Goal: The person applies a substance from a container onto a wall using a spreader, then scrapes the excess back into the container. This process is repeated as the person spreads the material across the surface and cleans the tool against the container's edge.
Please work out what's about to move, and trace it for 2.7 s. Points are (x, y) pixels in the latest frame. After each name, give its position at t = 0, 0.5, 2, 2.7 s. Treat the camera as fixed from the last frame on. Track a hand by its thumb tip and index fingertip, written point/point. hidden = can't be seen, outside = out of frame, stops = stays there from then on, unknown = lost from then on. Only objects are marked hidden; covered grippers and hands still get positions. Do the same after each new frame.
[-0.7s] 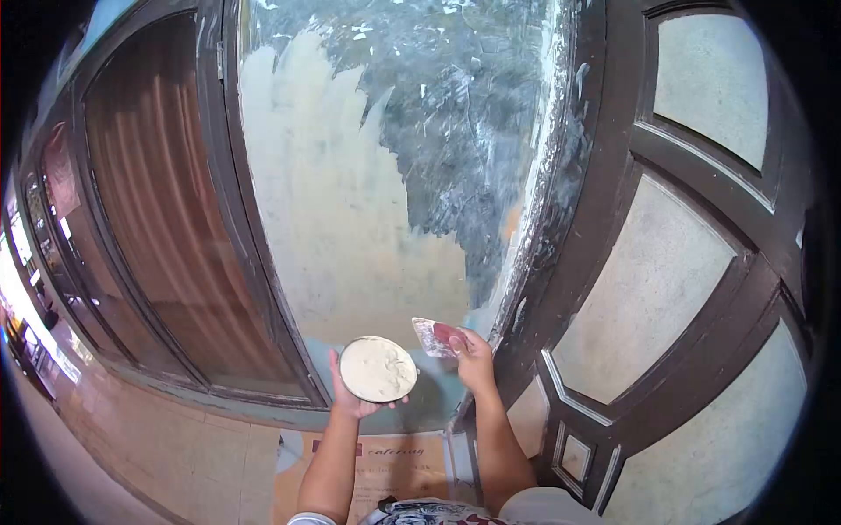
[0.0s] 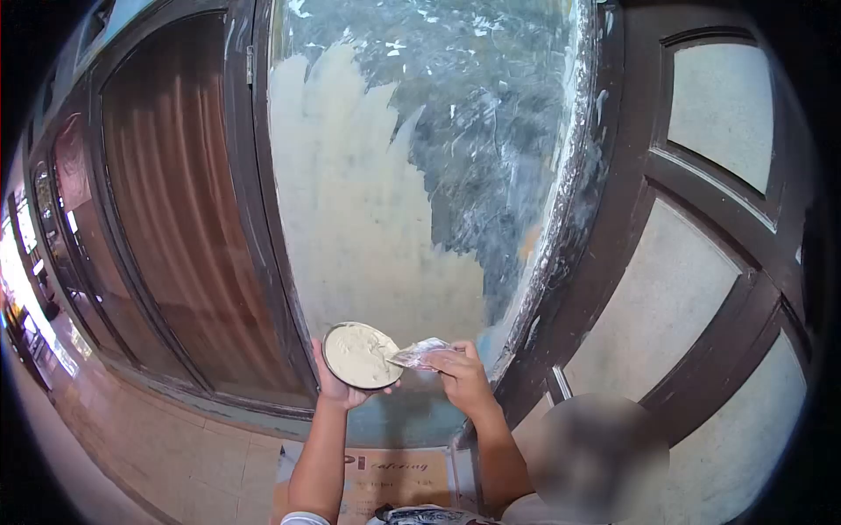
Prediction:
round container of cream putty: (363, 357) (358, 360) (333, 384) (324, 363)
putty spreader with red grip: (423, 354) (410, 355) (407, 349) (461, 154)
left hand: (309, 335)/(379, 331) (302, 340)/(373, 334) (280, 365)/(350, 355) (269, 357)/(335, 330)
right hand: (441, 369)/(424, 359) (427, 372)/(410, 365) (426, 350)/(426, 345) (454, 149)/(474, 122)

